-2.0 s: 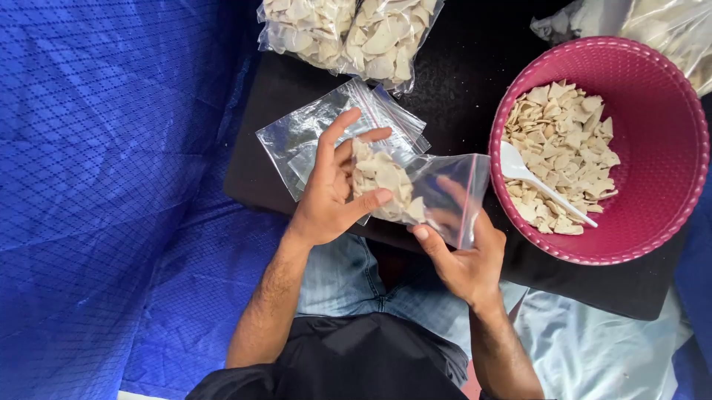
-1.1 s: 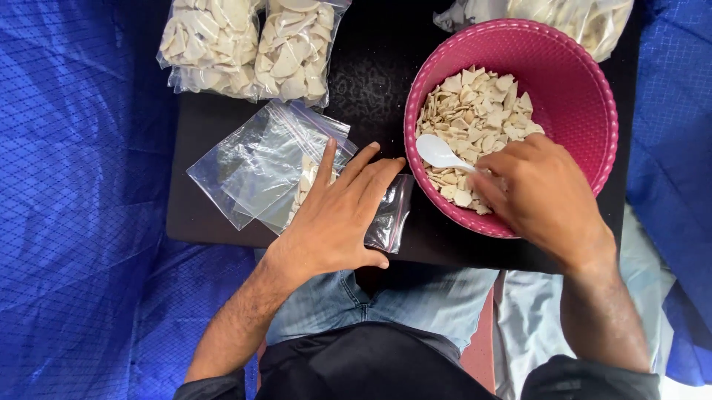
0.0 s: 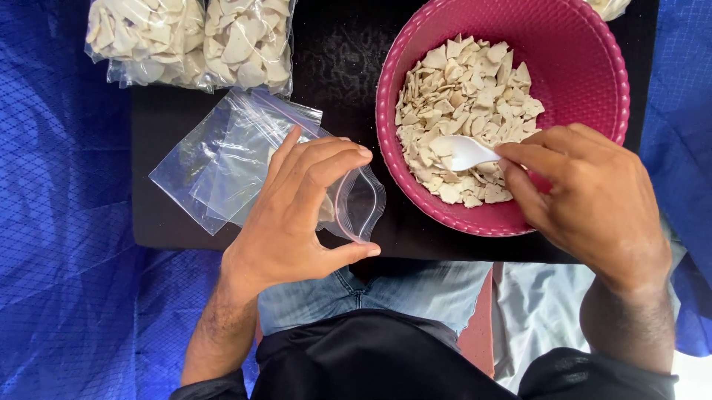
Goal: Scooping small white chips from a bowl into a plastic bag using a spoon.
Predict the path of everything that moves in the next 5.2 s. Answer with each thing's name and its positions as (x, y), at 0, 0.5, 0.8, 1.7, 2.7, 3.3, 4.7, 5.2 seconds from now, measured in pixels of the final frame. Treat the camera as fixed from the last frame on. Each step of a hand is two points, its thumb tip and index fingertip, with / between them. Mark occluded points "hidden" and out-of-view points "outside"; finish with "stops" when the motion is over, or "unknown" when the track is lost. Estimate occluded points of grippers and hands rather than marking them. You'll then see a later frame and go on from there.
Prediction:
partly filled clear zip bag: (343, 202) (336, 199) (334, 201) (339, 202) (334, 201) (313, 196) (321, 201) (325, 200)
white plastic spoon: (496, 158) (465, 188) (426, 186) (514, 119) (448, 184) (477, 151) (477, 133) (503, 148)
left hand: (373, 250)/(362, 159) (369, 245)/(347, 149) (372, 246)/(340, 148) (368, 245)/(355, 201) (360, 237)/(345, 165) (365, 236)/(340, 189) (314, 202)/(333, 174) (324, 199)/(339, 171)
right hand: (512, 169)/(507, 149) (494, 205)/(482, 178) (457, 206)/(443, 182) (541, 126)/(533, 112) (479, 194)/(470, 174) (490, 154)/(492, 143) (492, 134)/(494, 127) (524, 156)/(526, 143)

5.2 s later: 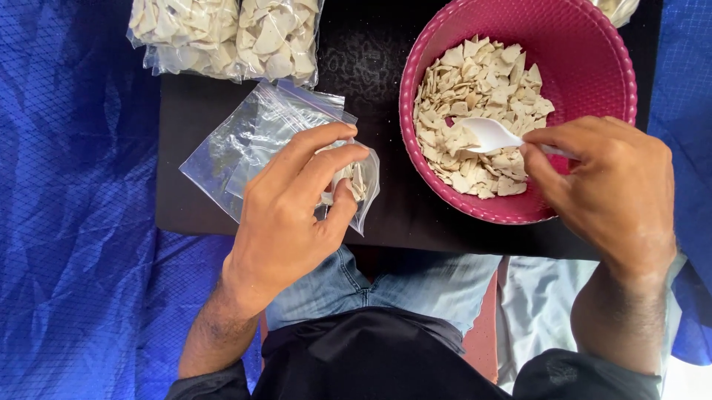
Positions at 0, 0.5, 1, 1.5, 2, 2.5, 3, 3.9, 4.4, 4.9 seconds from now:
white plastic spoon: (516, 141) (516, 165) (463, 166) (507, 153) (513, 160) (454, 190) (448, 188) (504, 143) (507, 156) (516, 151)
left hand: (343, 182)/(360, 153) (350, 179)/(365, 150) (353, 173)/(364, 144) (346, 179)/(364, 148) (356, 181)/(366, 150) (351, 180)/(368, 142) (349, 184)/(366, 149) (350, 193)/(361, 149) (355, 190)/(368, 141) (352, 191)/(366, 140)
right hand: (536, 150)/(538, 138) (537, 174)/(534, 158) (487, 181)/(485, 167) (519, 155)/(525, 149) (533, 169)/(534, 151) (473, 204)/(473, 186) (467, 204)/(470, 184) (519, 153)/(518, 136) (524, 165)/(524, 147) (533, 161)/(536, 139)

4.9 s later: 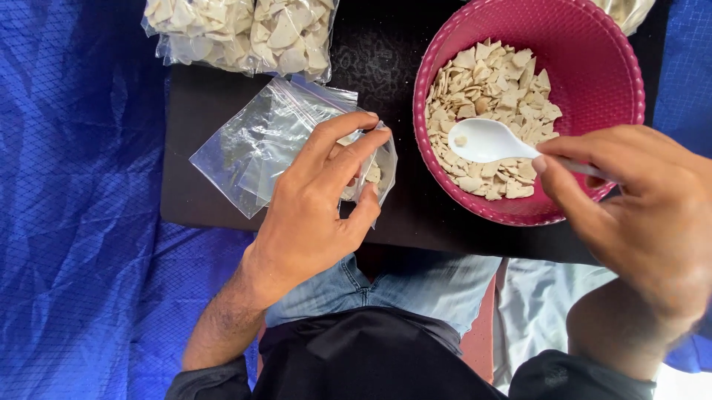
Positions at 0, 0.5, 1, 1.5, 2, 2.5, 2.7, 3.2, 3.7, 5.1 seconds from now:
white plastic spoon: (531, 153) (547, 123) (507, 143) (533, 153) (461, 180) (536, 121) (521, 131) (540, 144) (457, 177) (532, 143)
left hand: (367, 186)/(385, 135) (372, 186)/(387, 136) (374, 187)/(389, 136) (374, 184)/(390, 134) (372, 185)/(387, 133) (362, 184)/(389, 158) (360, 179)/(388, 149) (367, 180)/(391, 140) (380, 192)/(391, 133) (368, 182)/(386, 150)
right hand: (547, 164)/(551, 142) (565, 130)/(568, 122) (518, 146)/(523, 136) (550, 160)/(555, 141) (485, 190)/(495, 177) (552, 127)/(559, 113) (532, 137)/(539, 130) (548, 151)/(554, 139) (471, 191)/(474, 177) (545, 150)/(549, 135)

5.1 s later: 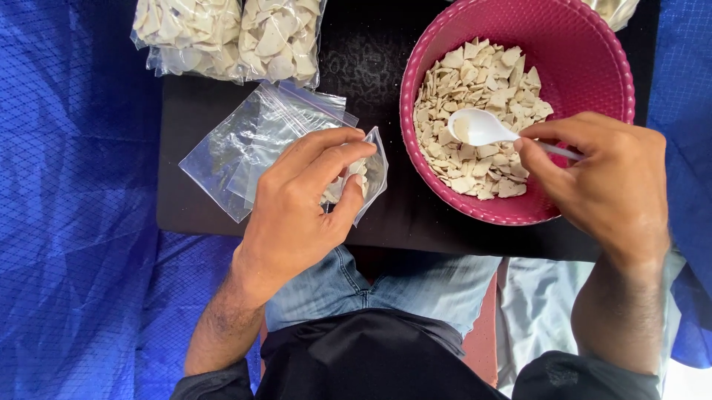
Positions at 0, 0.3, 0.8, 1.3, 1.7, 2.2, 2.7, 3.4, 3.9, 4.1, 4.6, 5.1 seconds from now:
partly filled clear zip bag: (352, 178) (351, 174) (350, 166) (355, 175) (358, 176) (358, 178) (358, 175) (349, 181) (369, 211) (337, 176) (346, 123) (368, 146)
white plastic spoon: (513, 137) (499, 156) (509, 131) (490, 142) (488, 147) (496, 150) (505, 150) (502, 149) (486, 127) stops
left hand: (354, 182)/(369, 149) (356, 179)/(369, 138) (348, 181)/(367, 178) (356, 186)/(374, 144) (363, 187)/(373, 146) (372, 200)/(377, 139) (375, 200)/(378, 137) (344, 187)/(374, 143) (340, 222)/(375, 190) (282, 155)/(310, 66) (334, 172)/(333, 141) (324, 179)/(322, 142)
right hand: (532, 143)/(536, 128) (515, 163)/(519, 142) (525, 133)/(531, 132) (505, 149)/(509, 141) (502, 155)/(505, 140) (514, 157)/(516, 141) (522, 156)/(525, 140) (518, 158)/(525, 142) (394, 251)/(398, 161) (366, 216)/(357, 163) (343, 178)/(357, 159) (349, 197)/(361, 158)

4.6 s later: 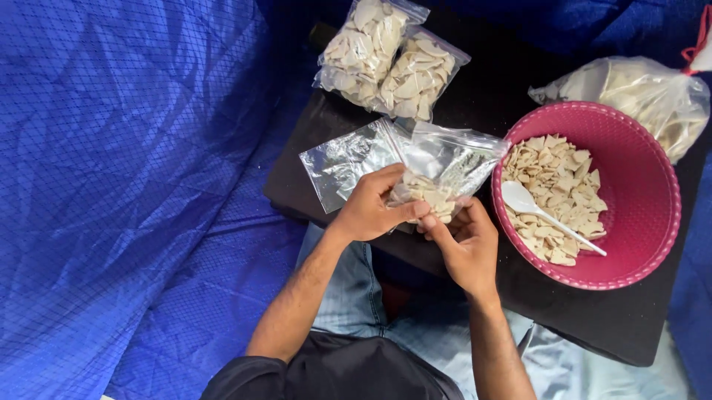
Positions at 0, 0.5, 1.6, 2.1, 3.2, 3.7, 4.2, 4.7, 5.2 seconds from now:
partly filled clear zip bag: (443, 176) (451, 199) (429, 176) (436, 171) (435, 182) (433, 173) (436, 171) stops
left hand: (421, 209)/(424, 186) (413, 212)/(417, 183) (407, 203)/(394, 171) (402, 195)/(399, 176) (399, 193)/(392, 164) (405, 197)/(398, 168) (404, 196)/(397, 164) (402, 194)/(394, 172) (399, 189)/(397, 169)
right hand: (423, 217)/(438, 206) (416, 235)/(434, 208) (417, 197)/(421, 196) (432, 186)/(425, 179) (415, 196)/(411, 201) (421, 196)/(417, 169) (423, 182)/(411, 199) (422, 183)/(423, 195) (418, 185)/(425, 194)

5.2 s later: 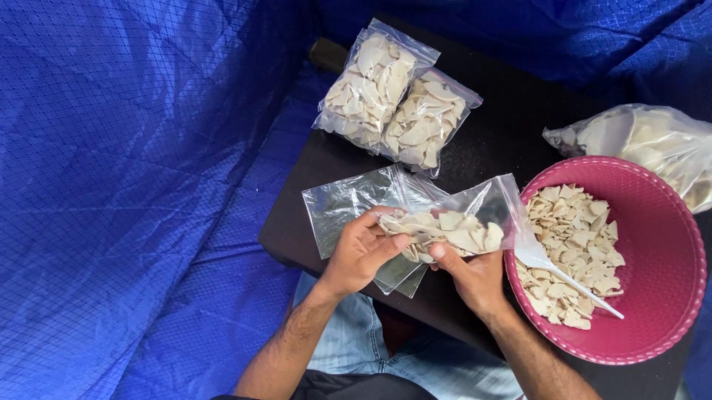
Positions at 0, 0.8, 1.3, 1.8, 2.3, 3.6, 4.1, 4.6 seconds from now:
partly filled clear zip bag: (454, 224) (455, 225) (456, 235) (455, 234) (458, 237) (481, 262) (491, 264) (497, 265)
white plastic spoon: (562, 274) (562, 274) (562, 274) (562, 274) (562, 274) (555, 285) (604, 277) (607, 294)
left hand: (410, 242)/(408, 219) (406, 237)/(411, 213) (412, 239)/(416, 216) (408, 237)/(404, 217) (406, 231)/(409, 213) (489, 328)/(503, 222) (505, 301)/(520, 226) (507, 297)/(526, 223)
right hand: (432, 242)/(438, 250) (437, 244)/(434, 255) (458, 248)/(446, 216) (452, 245)/(446, 212) (464, 245)/(449, 216) (565, 299)/(566, 282) (613, 293)/(622, 276) (621, 313)/(619, 295)

